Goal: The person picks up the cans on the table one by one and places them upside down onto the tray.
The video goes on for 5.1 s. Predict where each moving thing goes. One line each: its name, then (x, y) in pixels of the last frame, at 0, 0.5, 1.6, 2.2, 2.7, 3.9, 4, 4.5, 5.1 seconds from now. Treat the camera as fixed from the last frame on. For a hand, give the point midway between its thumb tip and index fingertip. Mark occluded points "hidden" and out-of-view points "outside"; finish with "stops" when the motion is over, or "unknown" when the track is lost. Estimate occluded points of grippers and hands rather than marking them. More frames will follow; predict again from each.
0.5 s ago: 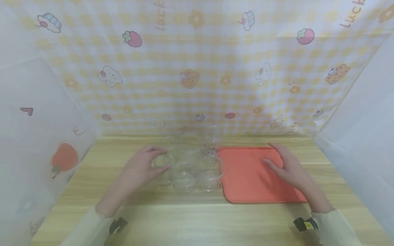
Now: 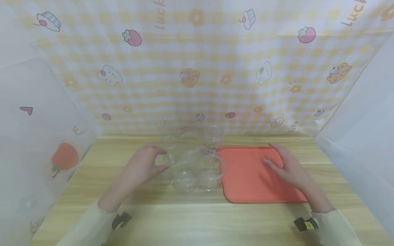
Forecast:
tall slim clear plastic can: (164, 168) (163, 168) (151, 168) (144, 164) (141, 165) (137, 161) (136, 160) (133, 157) (134, 153)
left hand: (163, 162) (163, 162) (150, 160) (142, 153) (133, 154) (126, 152) (125, 152) (120, 150) (120, 146)
right hand: (265, 153) (265, 153) (270, 152) (273, 150) (275, 148) (275, 147) (275, 147) (274, 147) (269, 146)

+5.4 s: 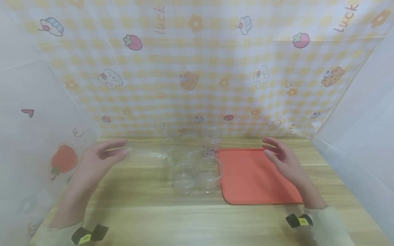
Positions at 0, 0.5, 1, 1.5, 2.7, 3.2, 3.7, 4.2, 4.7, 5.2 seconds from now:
tall slim clear plastic can: (136, 152) (141, 150) (147, 148) (153, 148) (160, 147) (167, 148) (174, 147) (175, 147) (178, 146) (184, 145)
left hand: (123, 147) (128, 145) (134, 144) (142, 144) (146, 145) (150, 145) (153, 145) (154, 146) (157, 146) (162, 144)
right hand: (264, 146) (260, 144) (258, 144) (257, 144) (254, 144) (251, 143) (246, 143) (242, 143) (239, 144) (237, 142)

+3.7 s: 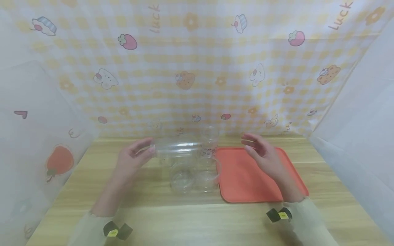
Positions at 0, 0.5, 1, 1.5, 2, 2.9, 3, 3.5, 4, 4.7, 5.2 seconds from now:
tall slim clear plastic can: (171, 147) (172, 146) (175, 146) (181, 145) (184, 145) (189, 146) (190, 146) (193, 146) (196, 148) (199, 150) (199, 151)
left hand: (150, 145) (151, 146) (153, 146) (158, 145) (159, 145) (163, 146) (165, 146) (168, 146) (170, 147) (175, 148) (176, 150)
right hand: (243, 142) (239, 142) (236, 142) (235, 141) (233, 142) (225, 143) (225, 143) (221, 144) (217, 146) (213, 150) (213, 152)

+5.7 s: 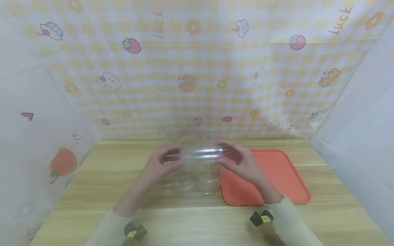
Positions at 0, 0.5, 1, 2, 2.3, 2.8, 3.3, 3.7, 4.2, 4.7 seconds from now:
tall slim clear plastic can: (203, 153) (212, 151) (224, 149) (236, 151) (240, 150) (243, 151) (245, 149) (248, 148) (251, 147) (256, 148)
left hand: (180, 156) (182, 166) (183, 172) (188, 176) (188, 177) (189, 178) stops
right hand: (217, 154) (226, 151) (237, 150) (248, 152) (252, 152) (254, 153) (256, 152) (259, 151) (261, 151) (266, 151)

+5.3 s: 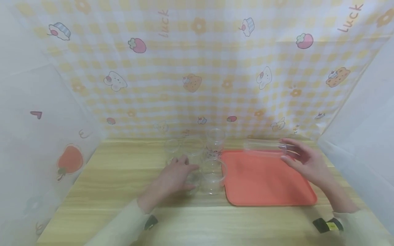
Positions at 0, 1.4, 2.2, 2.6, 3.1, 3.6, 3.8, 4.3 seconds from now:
tall slim clear plastic can: (272, 148) (282, 147) (291, 152) (294, 152) (291, 153) stops
right hand: (282, 152) (292, 147) (298, 145) (298, 146) (292, 146) (292, 147) (291, 147) (295, 143)

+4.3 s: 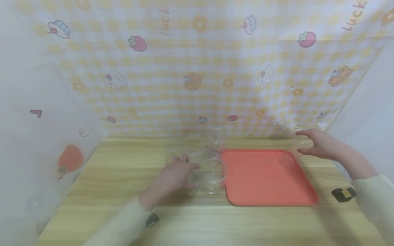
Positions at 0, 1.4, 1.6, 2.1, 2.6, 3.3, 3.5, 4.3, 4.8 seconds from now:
short wide clear plastic can: (189, 178) (179, 181) (176, 181) (172, 179) (168, 176) (163, 170) (163, 168) (165, 163) (164, 161)
left hand: (195, 178) (183, 180) (181, 179) (176, 176) (170, 174) (163, 168) (163, 167) (163, 163) (161, 161)
right hand: (296, 143) (301, 141) (301, 140) (303, 141) (303, 141) (305, 141) (305, 142) (300, 142) (297, 142)

